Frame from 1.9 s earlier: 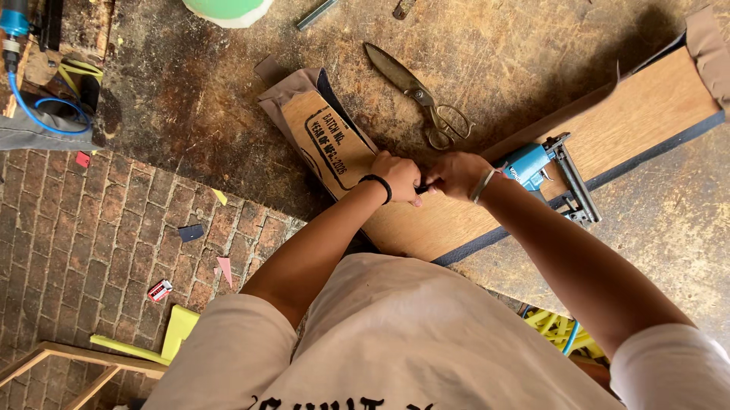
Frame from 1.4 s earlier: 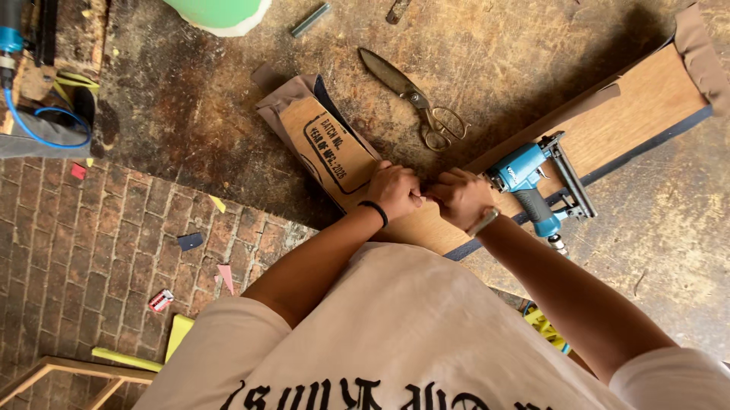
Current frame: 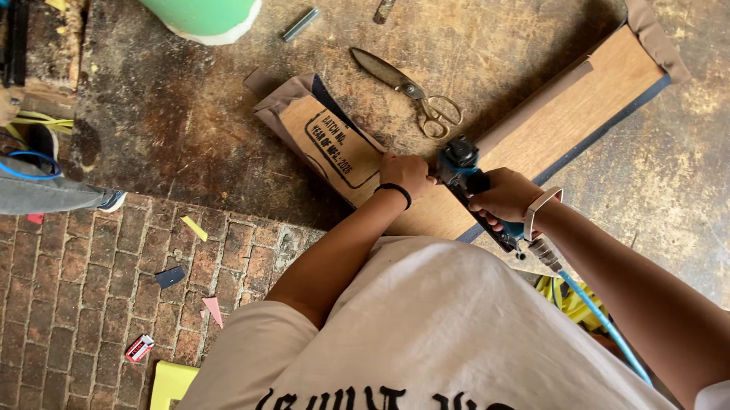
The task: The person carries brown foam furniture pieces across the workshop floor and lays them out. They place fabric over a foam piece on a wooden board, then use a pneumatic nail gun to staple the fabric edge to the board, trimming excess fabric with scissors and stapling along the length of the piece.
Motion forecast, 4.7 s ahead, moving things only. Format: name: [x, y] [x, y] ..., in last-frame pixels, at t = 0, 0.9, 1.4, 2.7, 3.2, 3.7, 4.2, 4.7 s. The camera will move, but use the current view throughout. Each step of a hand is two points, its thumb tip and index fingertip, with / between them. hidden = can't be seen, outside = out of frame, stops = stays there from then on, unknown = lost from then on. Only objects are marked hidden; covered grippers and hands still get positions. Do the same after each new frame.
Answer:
blue pneumatic staple gun: [477, 188] [496, 165] [495, 186] [441, 200] [457, 204] [456, 108] [405, 93] [442, 173]
L-shaped plywood board with brown fabric: [456, 205] [447, 209] [436, 223] [425, 224] [426, 218] [424, 197] stops
strip of metal staples: [300, 24] [300, 24] [300, 24] [300, 24] [300, 24] [300, 24] [312, 25] [404, 104]
left hand: [433, 182]/[413, 187] [404, 186]/[397, 174] [409, 187]/[407, 189] [409, 210]/[408, 203] [403, 208]/[398, 208] [418, 138]/[407, 89] [318, 61]/[306, 48] [383, 125]/[391, 113]
right hand: [468, 205]/[472, 206] [479, 194]/[492, 158] [415, 207]/[422, 196] [427, 215]/[433, 225] [438, 218]/[445, 220] [447, 116]/[426, 97] [404, 91]/[386, 70] [436, 180]/[433, 148]

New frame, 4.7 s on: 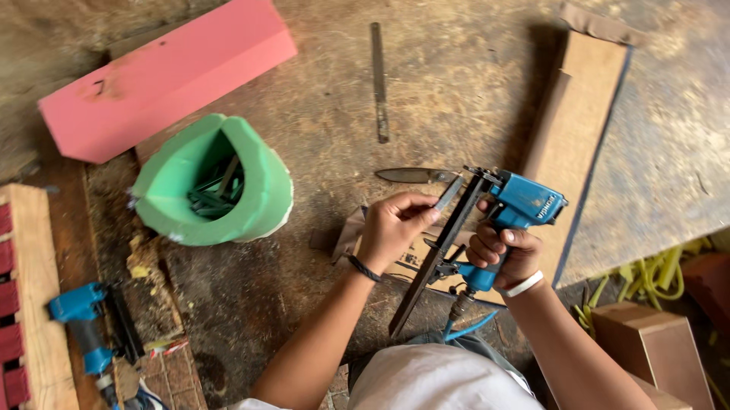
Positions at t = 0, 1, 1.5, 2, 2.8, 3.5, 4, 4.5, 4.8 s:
blue pneumatic staple gun: [504, 222] [559, 179] [527, 180] [531, 181] [515, 249] [542, 173] [559, 197] stops
L-shaped plywood board with brown fabric: [513, 262] [499, 234] [496, 244] [510, 243] [505, 262] [504, 239] [533, 245] [536, 257] [543, 256]
left hand: [434, 213]/[433, 200] [485, 229]/[470, 215] [458, 225]/[459, 226] [466, 245]/[467, 247] [481, 259]/[478, 252] [404, 241]/[397, 228] [359, 238]/[361, 246] [377, 244]/[384, 248] [378, 245]/[388, 252]
right hand: [509, 234]/[484, 207] [534, 195]/[535, 177] [507, 226]/[514, 172] [522, 214]/[522, 173] [507, 262]/[520, 271] [525, 197]/[530, 159] [433, 255]/[425, 233] [383, 235]/[389, 232] [402, 237]/[392, 233]

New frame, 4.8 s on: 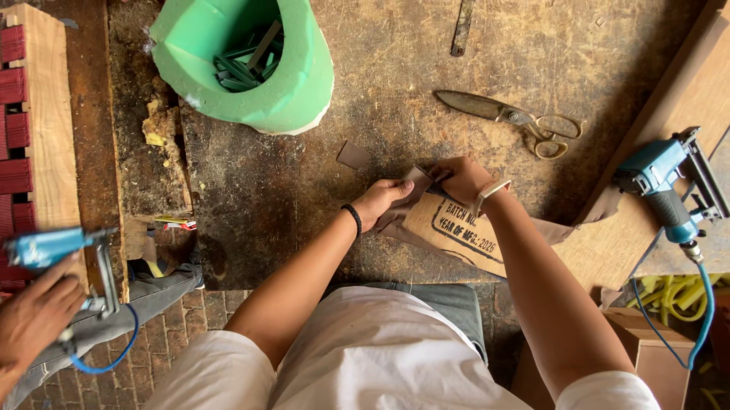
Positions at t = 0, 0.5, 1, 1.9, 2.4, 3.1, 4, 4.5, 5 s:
blue pneumatic staple gun: [668, 186] [668, 186] [668, 186] [621, 225] [488, 233] [656, 327] outside outside outside
L-shaped plywood board with brown fabric: [601, 248] [596, 246] [602, 256] [635, 241] [642, 254] [670, 268] [633, 218] [646, 213] [623, 237]
left hand: [411, 184]/[417, 195] [414, 199]/[417, 194] [406, 204]/[410, 200] [453, 205]/[450, 181] [457, 210]/[456, 186] [488, 201]/[508, 226] [449, 201]/[434, 190] [434, 196]/[433, 183] [657, 194]/[629, 140]
right hand: [439, 183]/[429, 175] [416, 191]/[417, 188] [452, 216]/[455, 206] [591, 228]/[608, 227] [486, 243]/[492, 255] [613, 313]/[619, 326] outside [640, 193]/[691, 177] [631, 179]/[712, 126]

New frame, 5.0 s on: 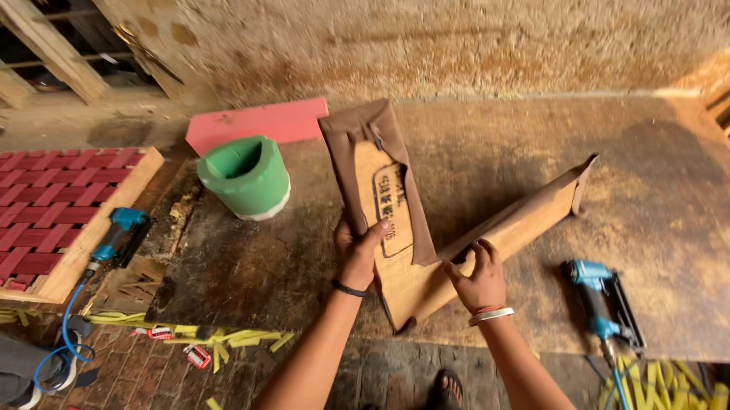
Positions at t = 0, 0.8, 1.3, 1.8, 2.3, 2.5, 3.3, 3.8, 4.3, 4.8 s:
blue pneumatic staple gun: [600, 298] [600, 298] [600, 298] [600, 298] [600, 298] [600, 298] [601, 299] [534, 263] [520, 272] [554, 282]
L-shaped plywood board with brown fabric: [422, 285] [305, 326] [418, 359] [440, 343] [463, 345] [466, 341] [449, 338] [438, 336] [435, 339] [443, 340]
left hand: [384, 222]/[372, 201] [352, 202]/[353, 182] [461, 287]/[448, 253] [472, 290]/[457, 262] [479, 272]/[475, 260] [482, 261]/[481, 249] [479, 282]/[476, 244] [470, 278]/[472, 238] [467, 287]/[472, 241] [482, 284]/[471, 239]
right hand: [444, 265]/[476, 234] [357, 282]/[345, 307] [436, 344]/[423, 359] [469, 331]/[453, 334] [502, 263]/[492, 274] [503, 275]/[492, 280] [552, 320]/[582, 308] [521, 286]/[527, 282] [506, 293]/[514, 299] [518, 310]/[535, 279]

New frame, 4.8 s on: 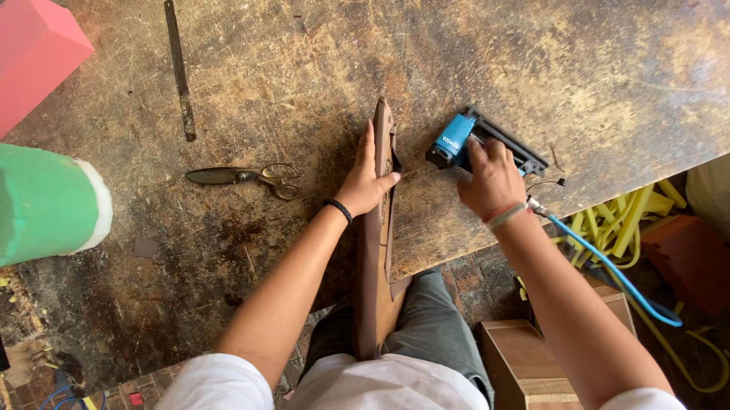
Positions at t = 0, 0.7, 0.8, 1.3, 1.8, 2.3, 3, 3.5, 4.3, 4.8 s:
blue pneumatic staple gun: [481, 148] [491, 155] [491, 155] [437, 169] [425, 189] [426, 259] [429, 234] [420, 269] [421, 282] [414, 304]
L-shaped plywood board with brown fabric: [376, 262] [386, 267] [382, 263] [370, 261] [368, 259] [375, 255] [379, 254] [374, 251] [387, 242] [386, 246]
left hand: [400, 172]/[367, 117] [399, 208]/[376, 168] [396, 209]/[372, 166] [382, 208]/[365, 158] [381, 210]/[362, 155] [365, 233]/[355, 208] [381, 248]/[367, 199] [369, 259]/[360, 215] [374, 283]/[366, 236] [375, 291]/[366, 234]
right hand: [447, 190]/[459, 143] [412, 247]/[407, 210] [430, 215]/[432, 180] [429, 184]/[459, 175] [417, 207]/[440, 194] [419, 271]/[431, 253] [425, 248]/[438, 232] [419, 287]/[435, 273] [420, 294]/[434, 278] [418, 317]/[423, 287]

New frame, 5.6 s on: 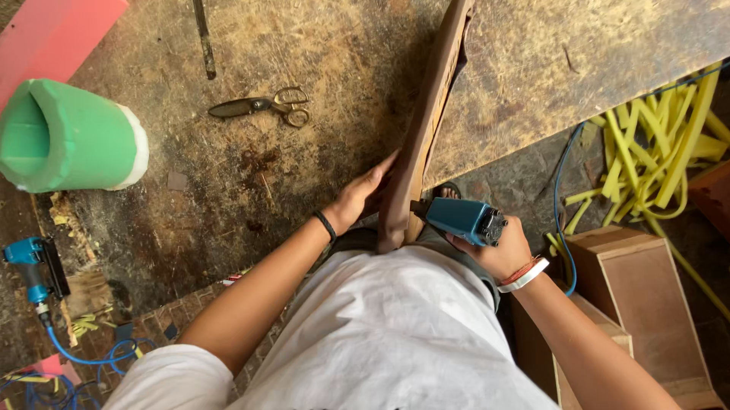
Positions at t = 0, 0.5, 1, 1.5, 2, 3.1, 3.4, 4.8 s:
blue pneumatic staple gun: [460, 220] [452, 225] [481, 165] [515, 107] [515, 107] [469, 213] [454, 221] [501, 189]
left hand: [388, 169]/[399, 154] [404, 215]/[393, 164] [408, 225]/[394, 161] [400, 227]/[385, 168] [406, 226]/[396, 170] [400, 219]/[400, 167] [399, 217]/[400, 163] [396, 231]/[385, 178]
right hand: [449, 234]/[454, 211] [447, 245]/[461, 229] [473, 186]/[493, 171] [464, 140]/[470, 131] [418, 195]/[413, 203] [456, 227]/[474, 207] [446, 235]/[461, 219] [490, 211]/[506, 178]

